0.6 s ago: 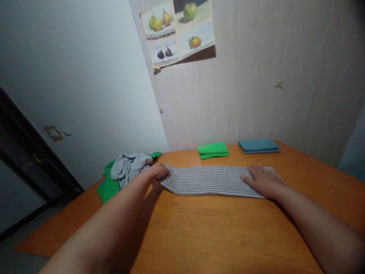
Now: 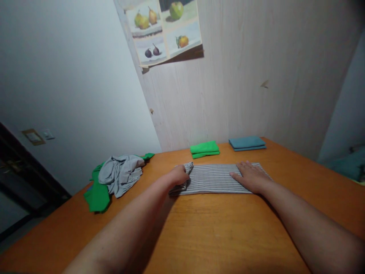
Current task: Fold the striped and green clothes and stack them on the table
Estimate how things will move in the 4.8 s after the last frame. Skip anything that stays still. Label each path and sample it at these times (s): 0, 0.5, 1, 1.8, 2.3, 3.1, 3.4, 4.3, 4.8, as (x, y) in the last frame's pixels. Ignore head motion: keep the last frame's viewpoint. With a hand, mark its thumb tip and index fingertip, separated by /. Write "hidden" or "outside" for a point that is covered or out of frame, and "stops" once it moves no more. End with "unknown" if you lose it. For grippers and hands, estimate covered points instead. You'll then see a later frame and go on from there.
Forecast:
grey and white striped garment: (216, 179) (215, 178) (215, 178) (215, 178) (215, 178) (215, 178) (216, 178) (198, 179) (196, 180)
left hand: (186, 180)/(186, 178) (185, 165)/(186, 169) (195, 176)/(195, 168) (200, 182)/(196, 171) (205, 185)/(197, 171) (205, 184)/(198, 171) unknown
right hand: (231, 173)/(237, 165) (231, 173)/(237, 165) (231, 173)/(237, 166) (233, 172)/(239, 163) (208, 192)/(208, 176) (256, 165)/(266, 168) (255, 173)/(263, 174) (219, 171)/(219, 167) (211, 161)/(217, 166)

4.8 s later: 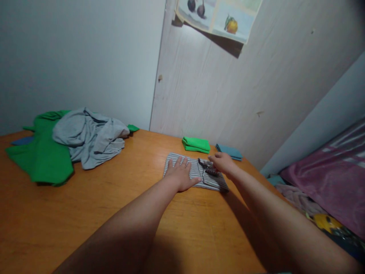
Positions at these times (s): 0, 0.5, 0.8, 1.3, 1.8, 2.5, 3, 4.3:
right hand: (207, 158)/(209, 164) (214, 168)/(210, 163) (215, 173)/(211, 169) (215, 159)/(212, 158) (199, 167)/(197, 164) (203, 161)/(204, 165) (200, 163)/(197, 161) (222, 170)/(223, 176)

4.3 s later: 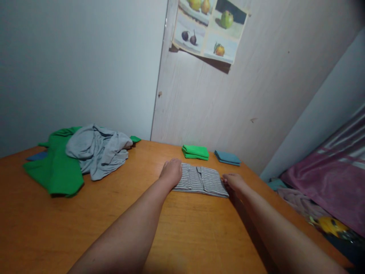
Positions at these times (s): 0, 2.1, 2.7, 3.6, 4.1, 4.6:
grey and white striped garment: (200, 180) (183, 177) (183, 175) (196, 183) stops
left hand: (183, 167)/(183, 166) (176, 157)/(173, 154) (177, 167)/(175, 158) (184, 169)/(180, 179) (188, 183)/(192, 174) (175, 185)/(183, 173)
right hand: (221, 176)/(223, 181) (177, 166)/(177, 168) (195, 190)/(191, 173) (214, 177)/(213, 179) (206, 193)/(203, 187) (207, 195)/(203, 189)

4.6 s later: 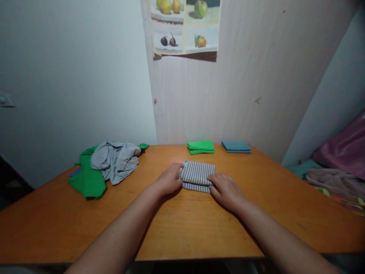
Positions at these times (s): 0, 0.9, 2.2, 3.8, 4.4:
grey and white striped garment: (198, 176) (199, 176) (202, 175) (209, 169) (209, 166)
left hand: (180, 181)/(186, 169) (182, 185)/(184, 185) (202, 183)/(197, 168) (209, 160)/(208, 155) (195, 153)/(205, 153)
right hand: (211, 187)/(207, 181) (213, 188)/(210, 188) (221, 181)/(221, 185) (230, 161)/(223, 164) (240, 161)/(219, 164)

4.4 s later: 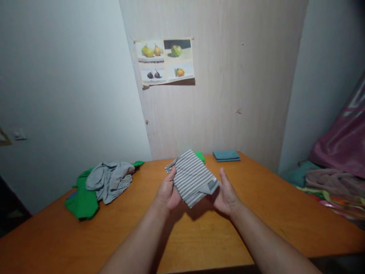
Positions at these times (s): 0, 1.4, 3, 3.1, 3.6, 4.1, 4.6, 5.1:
grey and white striped garment: (192, 178) (207, 194) (210, 194) (213, 190) (224, 157) (223, 146) (226, 149) (228, 151)
left hand: (178, 167)/(188, 166) (188, 192)/(193, 185) (196, 198)/(199, 186) (199, 193)/(201, 183) (216, 159)/(214, 154) (217, 148)/(216, 146) (219, 151)/(218, 149) (220, 151)/(219, 151)
right hand: (220, 170)/(202, 175) (216, 193)/(212, 185) (221, 193)/(216, 188) (225, 192)/(219, 184) (236, 158)/(233, 152) (233, 146)/(233, 142) (234, 150)/(236, 147) unknown

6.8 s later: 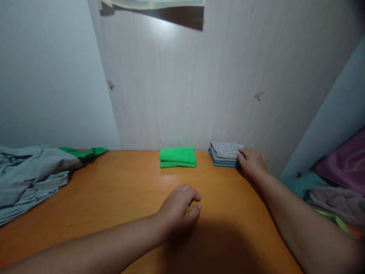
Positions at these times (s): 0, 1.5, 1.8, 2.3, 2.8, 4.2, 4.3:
left hand: (199, 207)/(201, 205) (204, 212)/(202, 212) stops

